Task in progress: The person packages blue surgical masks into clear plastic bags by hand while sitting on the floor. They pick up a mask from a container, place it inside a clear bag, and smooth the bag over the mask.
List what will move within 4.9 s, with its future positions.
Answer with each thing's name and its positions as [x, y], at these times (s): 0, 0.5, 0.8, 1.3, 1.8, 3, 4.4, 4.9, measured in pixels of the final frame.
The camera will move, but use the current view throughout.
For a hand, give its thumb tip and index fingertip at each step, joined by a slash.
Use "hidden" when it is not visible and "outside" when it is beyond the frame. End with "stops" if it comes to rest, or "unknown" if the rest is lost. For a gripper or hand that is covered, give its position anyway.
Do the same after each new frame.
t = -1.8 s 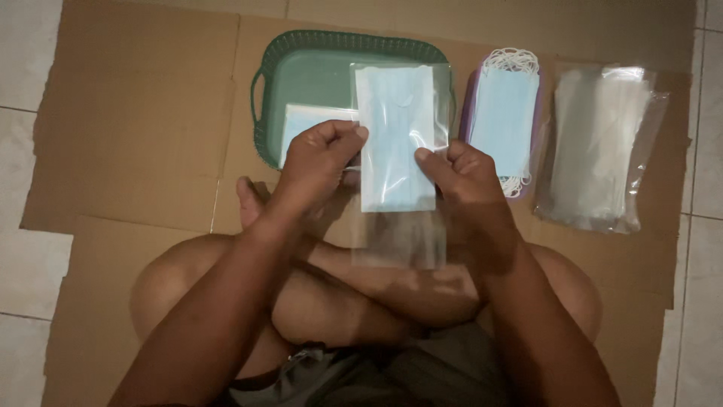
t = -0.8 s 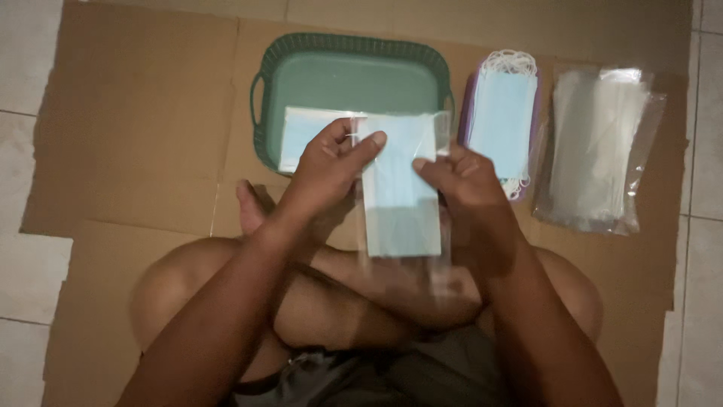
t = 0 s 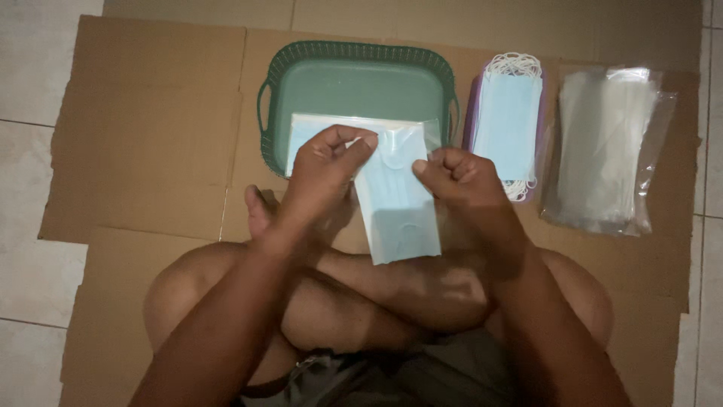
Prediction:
blue mask in clear plastic bag: [399, 197] [372, 192] [369, 175] [389, 173] [405, 183] [418, 186] [395, 195] [413, 184]
left hand: [377, 139]/[377, 130] [347, 131]/[352, 126] [326, 126]/[327, 123] [379, 146]/[377, 140] [382, 145]/[383, 140] [393, 153]/[392, 148] [359, 173]/[360, 169] [362, 168]/[359, 164]
right hand: [410, 160]/[412, 175] [407, 177]/[402, 184] [444, 175]/[431, 171] [462, 131]/[495, 93] [431, 139]/[439, 127] [431, 143]/[449, 129] [458, 173]/[458, 174] [486, 142]/[475, 132]

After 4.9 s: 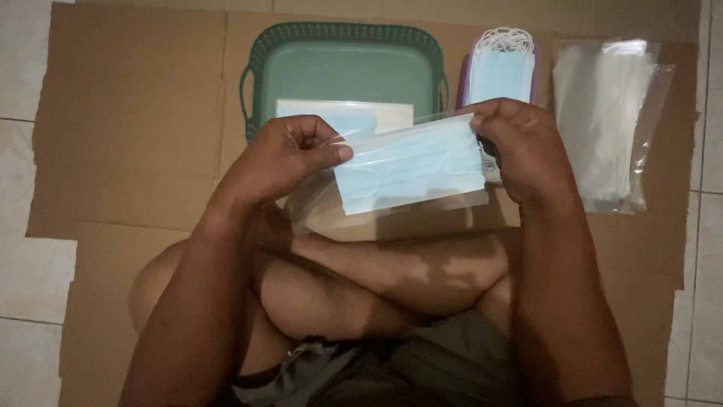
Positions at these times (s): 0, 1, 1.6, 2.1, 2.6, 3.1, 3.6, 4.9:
blue mask in clear plastic bag: [401, 170] [388, 147] [385, 124] [396, 163] [393, 176] [392, 180] [391, 167] [420, 201]
left hand: [348, 154]/[344, 151] [310, 172]/[322, 175] [320, 98]/[227, 16] [383, 143]/[382, 122] [383, 135]/[388, 131] [382, 137]/[387, 133] [362, 120]/[326, 78] [368, 193]/[389, 164]
right hand: [475, 123]/[464, 113] [461, 109]/[469, 95] [421, 132]/[421, 131] [421, 128]/[426, 123] [412, 133]/[403, 133] [401, 140]/[401, 138] [413, 134]/[415, 136] [463, 127]/[463, 125]

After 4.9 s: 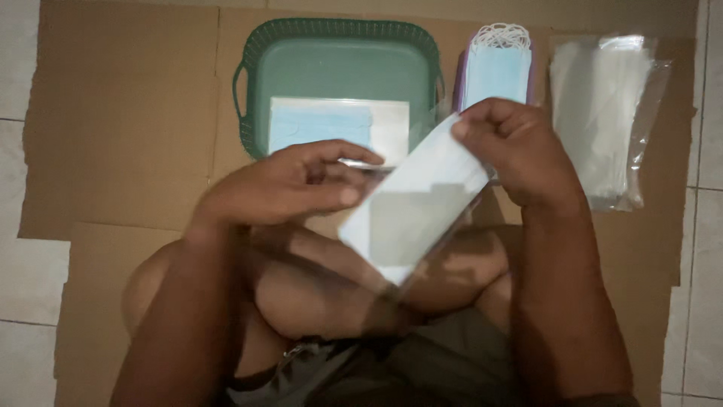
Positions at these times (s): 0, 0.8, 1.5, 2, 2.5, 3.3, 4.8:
blue mask in clear plastic bag: [416, 201] [364, 207] [365, 196] [350, 160] [339, 110] [418, 153] [405, 167]
left hand: [362, 194]/[384, 164] [352, 125]/[352, 130] [361, 125]/[349, 133] [296, 90]/[296, 106] [303, 100]/[275, 61] [363, 145]/[321, 49] [367, 126]/[380, 125]
right hand: [458, 127]/[459, 124] [427, 149]/[425, 145] [370, 161]/[378, 174] [425, 171]/[421, 175] [371, 192]/[389, 153] [466, 151]/[464, 131] [456, 103]/[459, 109]

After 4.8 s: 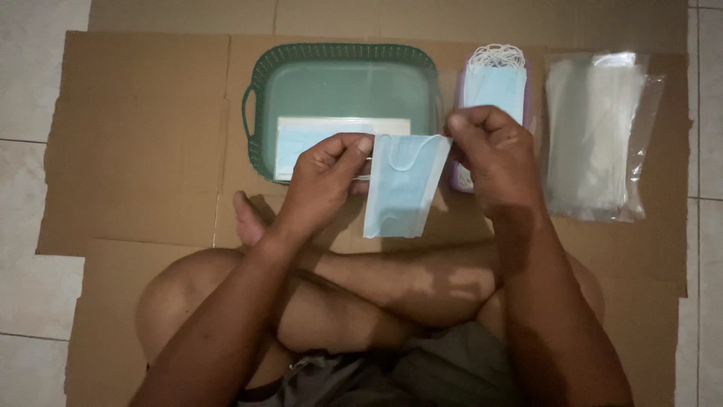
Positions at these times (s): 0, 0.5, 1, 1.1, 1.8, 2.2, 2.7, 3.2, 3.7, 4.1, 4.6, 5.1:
blue mask in clear plastic bag: [404, 181] [401, 185] [398, 188] [394, 186] [380, 181] [341, 175] [323, 132] [330, 152] [333, 152] [326, 153] [331, 163] [358, 160]
left hand: [366, 143]/[380, 142] [363, 142]/[379, 136] [379, 148]/[383, 146] [375, 145]/[379, 143] [371, 141]/[366, 137] [342, 148]/[340, 139] [299, 138]/[294, 100] [295, 155]/[281, 106] [290, 153]/[285, 119] [337, 170]/[341, 152] [352, 169]/[347, 145] [333, 150]/[312, 114]
right hand: [452, 119]/[454, 125] [426, 140]/[430, 136] [404, 151]/[413, 146] [409, 144]/[409, 143] [407, 166]/[413, 174] [399, 173]/[420, 121] [437, 127]/[432, 116] [371, 183]/[375, 148] [352, 198]/[356, 170] [400, 138]/[404, 121] [392, 187]/[396, 167] [433, 141]/[457, 143]

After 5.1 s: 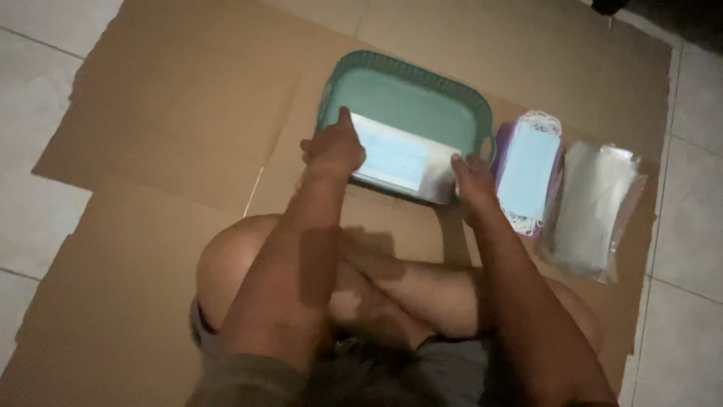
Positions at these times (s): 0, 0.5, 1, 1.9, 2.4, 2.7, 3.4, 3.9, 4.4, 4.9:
blue mask in clear plastic bag: [398, 158] [385, 143] stops
blue surgical mask: [528, 172] [528, 172] [521, 135] [453, 143] [538, 149] [502, 155] [498, 130] [530, 116] [500, 124] [561, 100]
clear plastic bag: hidden hidden hidden hidden hidden hidden [472, 177] [465, 165] [469, 174] [450, 114]
left hand: [355, 150]/[338, 114] [351, 140]/[333, 105] [381, 192]/[383, 168] [408, 126]/[412, 130] [440, 145]/[441, 155] [434, 147]/[437, 156] [437, 137]/[442, 136] [431, 138]/[432, 126] [381, 114]/[385, 112] [440, 160]/[436, 153]
right hand: [449, 153]/[466, 157] [478, 151]/[481, 149] [507, 162]/[508, 161] [444, 152]/[451, 140] [459, 136]/[450, 152] [528, 184]/[568, 160] [456, 159]/[448, 149] [450, 154]/[452, 162] [462, 178]/[460, 181] [466, 151]/[464, 150]

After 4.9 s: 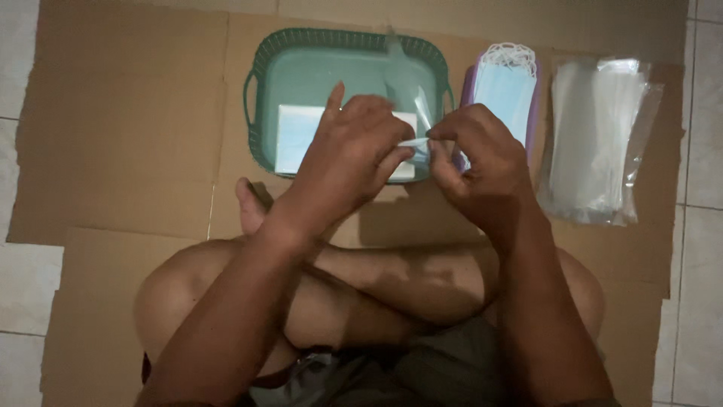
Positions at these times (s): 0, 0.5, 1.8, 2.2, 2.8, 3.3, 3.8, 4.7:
blue surgical mask: [413, 147] [397, 163] [374, 149] [363, 106] [361, 127] [410, 180] [407, 182] [414, 203]
clear plastic bag: [416, 99] [433, 127] hidden [443, 126] [423, 142] [440, 117] [410, 131] [387, 146]
left hand: [410, 152]/[404, 145] [393, 131]/[391, 110] [342, 93]/[327, 88] [335, 73]/[279, 99] [354, 134]/[341, 91] [415, 173]/[419, 125] [394, 143]/[408, 139] [411, 170]/[390, 77]
right hand: [437, 141]/[435, 141] [439, 129]/[423, 125] [420, 179]/[432, 200] [421, 160]/[422, 150] [365, 186]/[368, 172] [441, 133]/[438, 135] [430, 134]/[415, 155] [405, 183]/[413, 194]

